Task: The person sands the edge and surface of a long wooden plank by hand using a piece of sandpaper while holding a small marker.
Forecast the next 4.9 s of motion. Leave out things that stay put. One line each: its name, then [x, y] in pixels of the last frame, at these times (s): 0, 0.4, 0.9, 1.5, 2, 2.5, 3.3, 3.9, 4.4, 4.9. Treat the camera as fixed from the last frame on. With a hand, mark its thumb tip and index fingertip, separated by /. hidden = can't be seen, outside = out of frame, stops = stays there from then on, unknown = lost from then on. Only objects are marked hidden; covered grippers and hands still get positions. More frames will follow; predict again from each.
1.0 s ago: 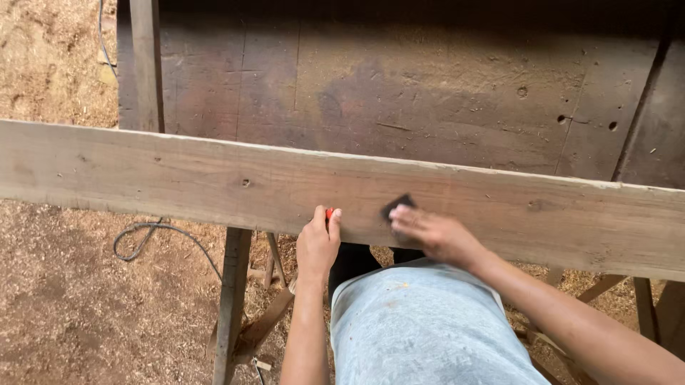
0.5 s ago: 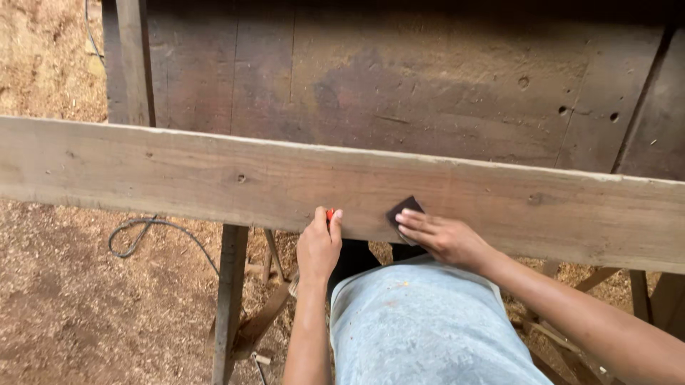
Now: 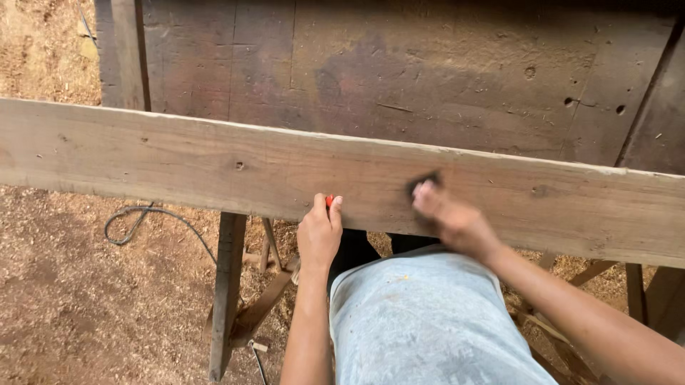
dark square of sandpaper: [425, 187] [415, 204] [409, 173] [389, 154] [372, 194] [381, 209] [367, 217] [329, 220] [319, 203] [354, 196]
small red-handled brush (marker-like tool): [329, 202] [327, 203] [328, 200] [319, 206] [290, 195] [281, 190] [280, 186] [281, 207] [308, 216] [291, 207]
left hand: [337, 200]/[327, 207] [336, 197]/[327, 205] [338, 196]/[327, 204] [329, 200]/[318, 206] [310, 191]/[288, 198] [300, 188]/[278, 193] [299, 184]/[278, 190] [291, 200]/[280, 205] [317, 212]/[311, 220] [305, 202]/[290, 209]
right hand: [439, 212]/[415, 202] [439, 205]/[412, 195] [422, 200]/[401, 188] [395, 187]/[379, 172] [376, 215]/[363, 183] [379, 211]/[379, 177] [360, 214]/[364, 207] [329, 220]/[331, 207] [324, 208]/[335, 198] [350, 207]/[361, 193]

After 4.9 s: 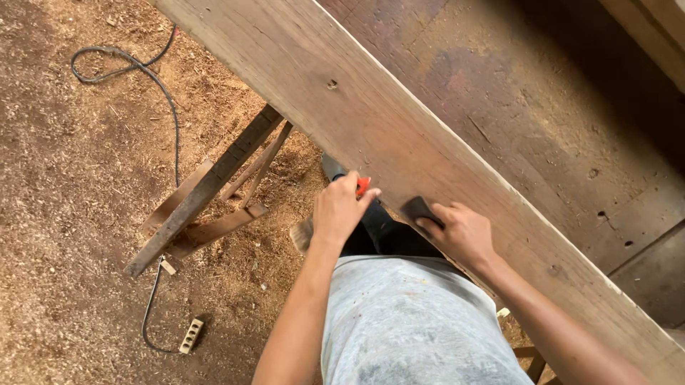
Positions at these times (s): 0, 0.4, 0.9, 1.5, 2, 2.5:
dark square of sandpaper: [421, 212] [405, 220] [418, 230] [396, 213] [382, 205] [367, 188]
small red-handled brush (marker-like tool): [362, 187] [362, 175] [350, 172] [352, 159] [329, 144] [328, 139]
left hand: [379, 191]/[357, 188] [382, 185]/[359, 177] [369, 174]/[346, 174] [366, 171]/[343, 162] [344, 150]/[322, 146] [346, 149]/[324, 141]
right hand: [412, 219]/[427, 214] [406, 227]/[420, 228] [422, 238]/[439, 242] [406, 231]/[416, 230] [381, 212]/[393, 215] [365, 197]/[381, 203]

